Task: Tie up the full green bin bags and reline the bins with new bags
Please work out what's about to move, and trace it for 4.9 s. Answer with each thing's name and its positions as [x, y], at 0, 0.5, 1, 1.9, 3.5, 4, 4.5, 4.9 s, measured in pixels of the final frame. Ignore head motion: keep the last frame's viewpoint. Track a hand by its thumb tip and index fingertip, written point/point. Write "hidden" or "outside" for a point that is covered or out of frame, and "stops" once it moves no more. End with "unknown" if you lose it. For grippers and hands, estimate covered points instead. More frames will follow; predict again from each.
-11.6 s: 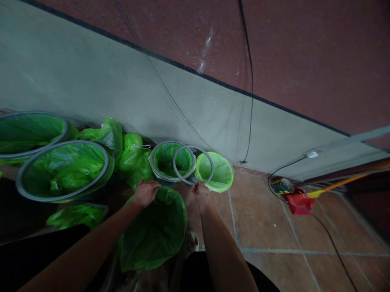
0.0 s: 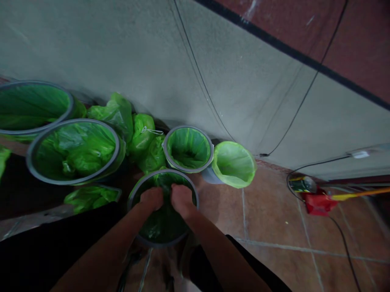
grey plastic bin rim ring: [163, 208] [161, 211] [161, 213] [162, 216] [163, 215] [162, 212] stops
right hand: [174, 192]/[171, 191] [172, 171]/[170, 172] [169, 178]/[166, 170] [173, 182]/[172, 178] [170, 183]/[168, 179] [155, 185]/[154, 184] unknown

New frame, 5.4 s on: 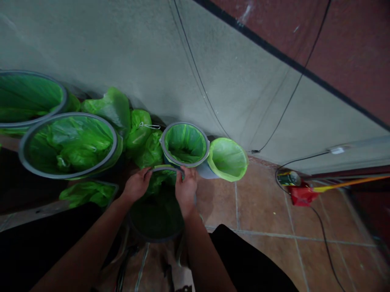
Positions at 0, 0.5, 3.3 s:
grey plastic bin rim ring: [161, 204] [160, 203] [174, 212]
small round bin with green liner: [158, 208] [160, 208] [177, 215]
left hand: [150, 173]/[151, 170] [165, 164]/[163, 161] unknown
right hand: [178, 174]/[177, 169] [178, 171]/[178, 167] [146, 202]/[152, 197]

